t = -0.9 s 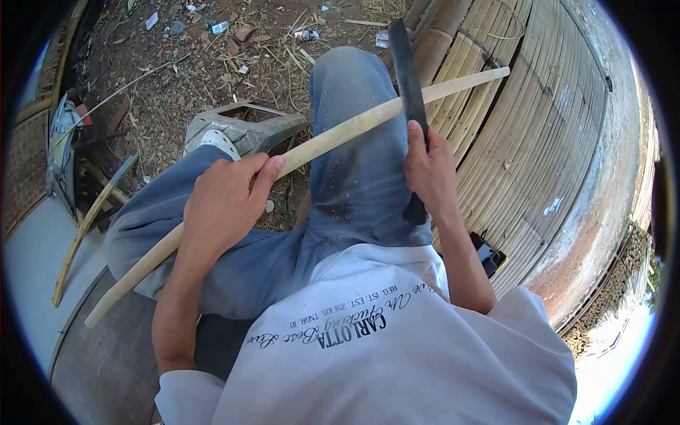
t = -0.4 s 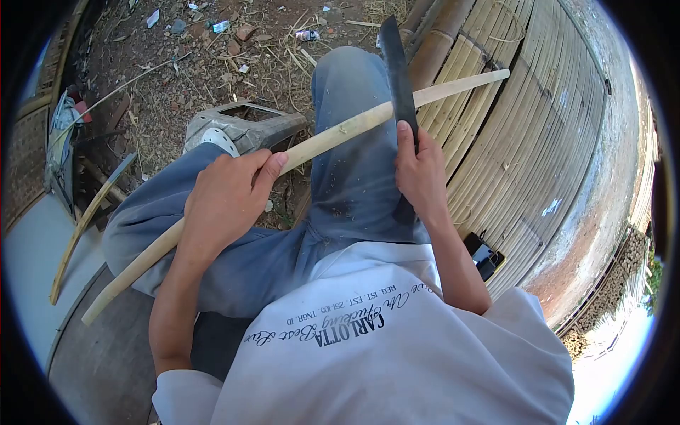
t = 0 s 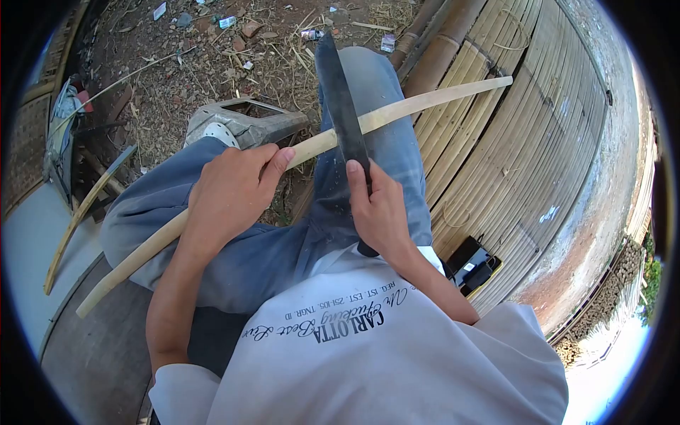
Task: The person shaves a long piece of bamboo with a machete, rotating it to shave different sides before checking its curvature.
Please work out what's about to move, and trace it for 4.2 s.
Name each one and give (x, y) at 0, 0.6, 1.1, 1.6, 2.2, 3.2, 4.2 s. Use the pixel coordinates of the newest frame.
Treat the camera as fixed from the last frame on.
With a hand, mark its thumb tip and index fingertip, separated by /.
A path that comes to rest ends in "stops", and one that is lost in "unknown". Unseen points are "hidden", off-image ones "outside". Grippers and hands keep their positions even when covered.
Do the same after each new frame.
long pale bamboo strip: (302, 152) (300, 151) (273, 170) (262, 177) (261, 180) stops
dark machete: (350, 138) (375, 119) (399, 116) (396, 114) (356, 133) (419, 112) (345, 139)
left hand: (287, 145)/(264, 171) (284, 149)/(259, 171) (240, 186)/(213, 208) (242, 185)/(216, 209) stops
right hand: (352, 163)/(353, 174) (370, 139)/(372, 155) (395, 127)/(387, 151) (388, 126)/(383, 144) (380, 135)/(375, 155) (411, 114)/(402, 133) (365, 147)/(359, 169)

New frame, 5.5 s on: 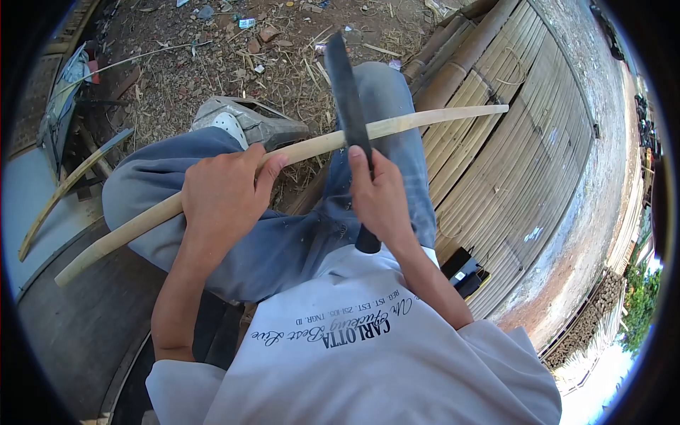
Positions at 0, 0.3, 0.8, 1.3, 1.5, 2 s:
dark machete: (356, 134) (366, 131) (410, 120) (389, 122) (339, 140) (421, 121)
right hand: (356, 146)/(352, 166) (364, 142)/(362, 164) (397, 129)/(391, 152) (385, 129)/(385, 154) (345, 147)/(350, 172) (413, 129)/(404, 150)

